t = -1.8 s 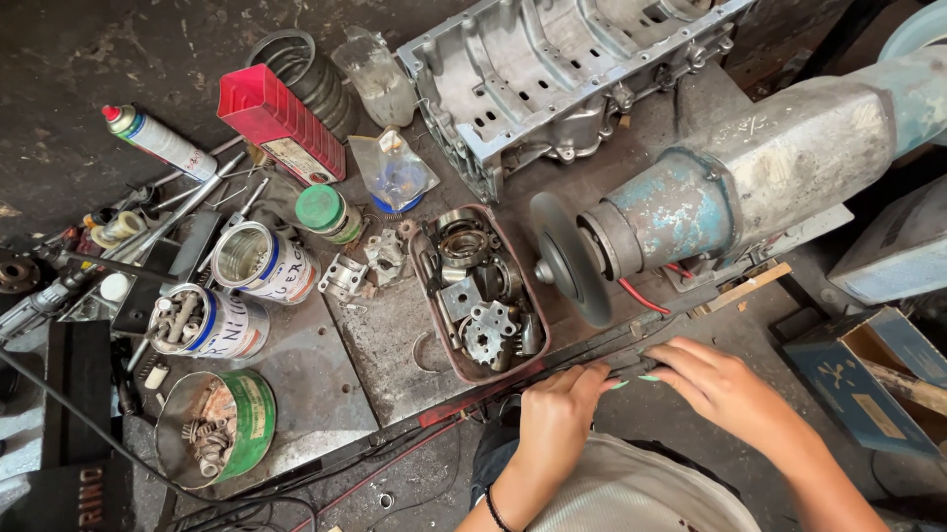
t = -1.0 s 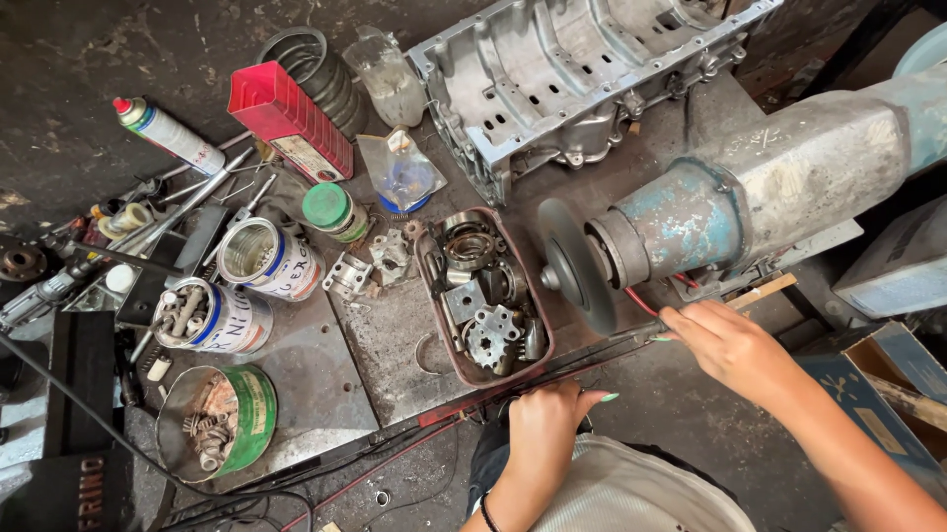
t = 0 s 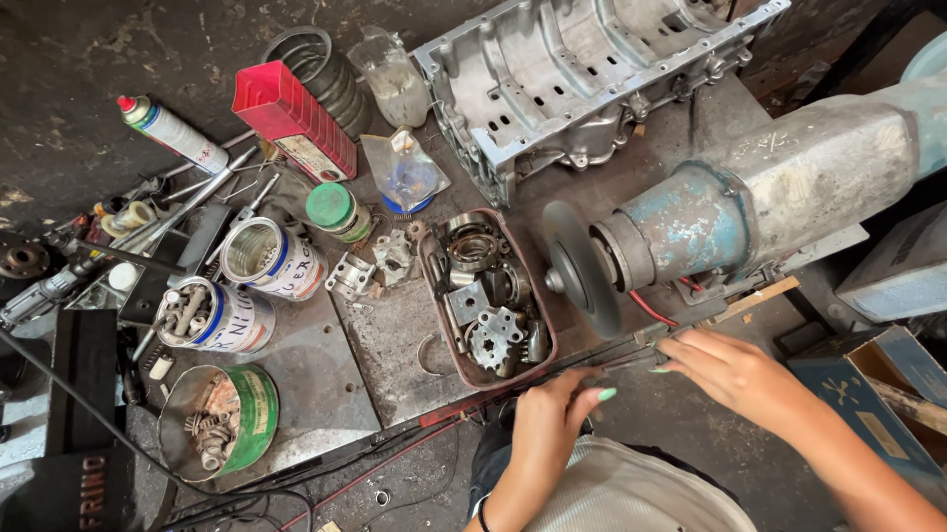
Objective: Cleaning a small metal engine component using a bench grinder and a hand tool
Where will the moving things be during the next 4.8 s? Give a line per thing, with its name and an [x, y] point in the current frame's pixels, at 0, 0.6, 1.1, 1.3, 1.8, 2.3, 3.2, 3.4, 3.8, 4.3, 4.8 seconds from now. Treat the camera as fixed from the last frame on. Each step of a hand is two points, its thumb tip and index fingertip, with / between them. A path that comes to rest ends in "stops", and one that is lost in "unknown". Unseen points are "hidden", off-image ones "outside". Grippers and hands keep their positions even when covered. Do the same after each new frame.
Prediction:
thin steel rod: [627, 359] [647, 330] [624, 340] [617, 342] [622, 336] [627, 369] [614, 343] [610, 344] stops
left hand: [605, 391]/[599, 373] [601, 391]/[568, 415] [603, 391]/[575, 419] [598, 392]/[572, 418] [590, 392]/[559, 417] [610, 384]/[605, 363] [584, 360]/[576, 355] [580, 359]/[569, 363] [576, 353]/[567, 360] [571, 346]/[562, 371] [573, 350]/[569, 372]
right hand: [670, 370]/[661, 348] [689, 326]/[678, 312] [671, 332]/[657, 320] [652, 336]/[645, 321] [661, 335]/[650, 325] [674, 379]/[661, 358] [643, 330]/[641, 337] [640, 331]/[638, 341] [634, 333]/[631, 338] [631, 329]/[629, 348] [635, 326]/[648, 361]

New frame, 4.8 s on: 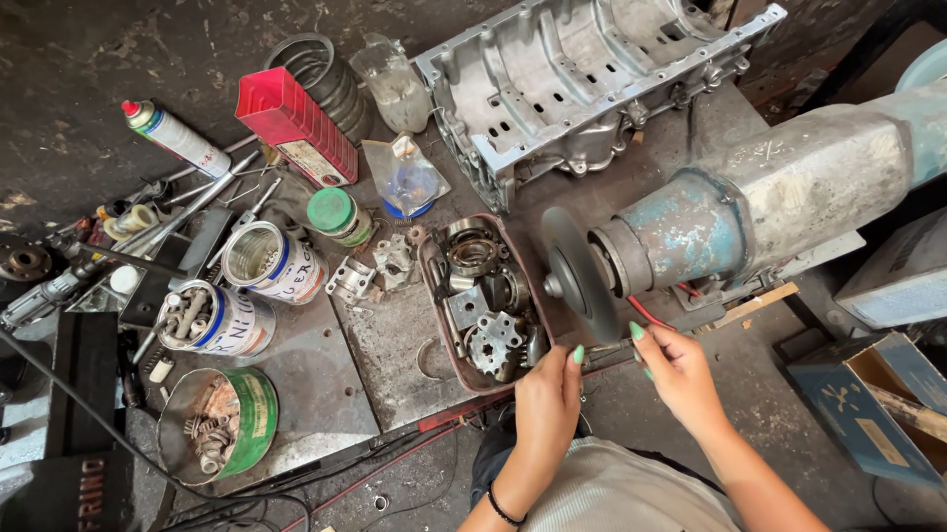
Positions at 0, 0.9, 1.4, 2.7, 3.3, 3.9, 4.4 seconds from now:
thin steel rod: [607, 347] [612, 347] [611, 348] [612, 349] [610, 356] [606, 366] [591, 373]
left hand: [574, 356]/[570, 377] [579, 357]/[574, 376] [580, 357]/[572, 381] [581, 361]/[577, 375] [597, 375]/[594, 365] [586, 363]/[582, 382] [572, 361]/[583, 382]
right hand: [636, 331]/[649, 367] [643, 331]/[647, 358] [642, 329]/[659, 358] [645, 335]/[640, 355] [641, 356]/[631, 354] [616, 379]/[612, 386] [616, 385]/[630, 405]

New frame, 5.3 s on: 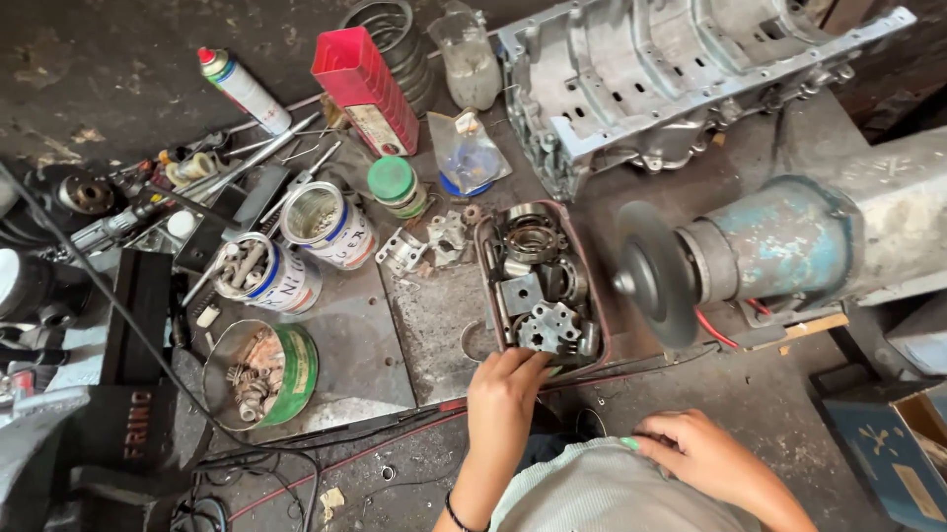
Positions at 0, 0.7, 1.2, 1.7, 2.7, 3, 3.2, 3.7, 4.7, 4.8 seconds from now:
small cast metal bracket with holes: [448, 238] [448, 238] [448, 238] [444, 232] [609, 401] [661, 403] [673, 390] [685, 376] [686, 368] [685, 369]
left hand: [546, 366]/[546, 354] [405, 334]/[405, 318] [442, 260]/[440, 226] [433, 235]/[444, 220] [581, 412]/[575, 353] [636, 402]/[638, 393] [649, 399]/[649, 392] [665, 386]/[666, 377] [670, 375]/[668, 385] [669, 380]/[663, 390]
right hand: [630, 444]/[650, 455] [538, 424]/[540, 421] [490, 414]/[493, 411] [498, 388]/[491, 377] [620, 437]/[628, 405] [671, 438]/[671, 407] [692, 413]/[680, 400] [709, 388]/[698, 409] [710, 377]/[692, 391] [708, 383]/[695, 395]

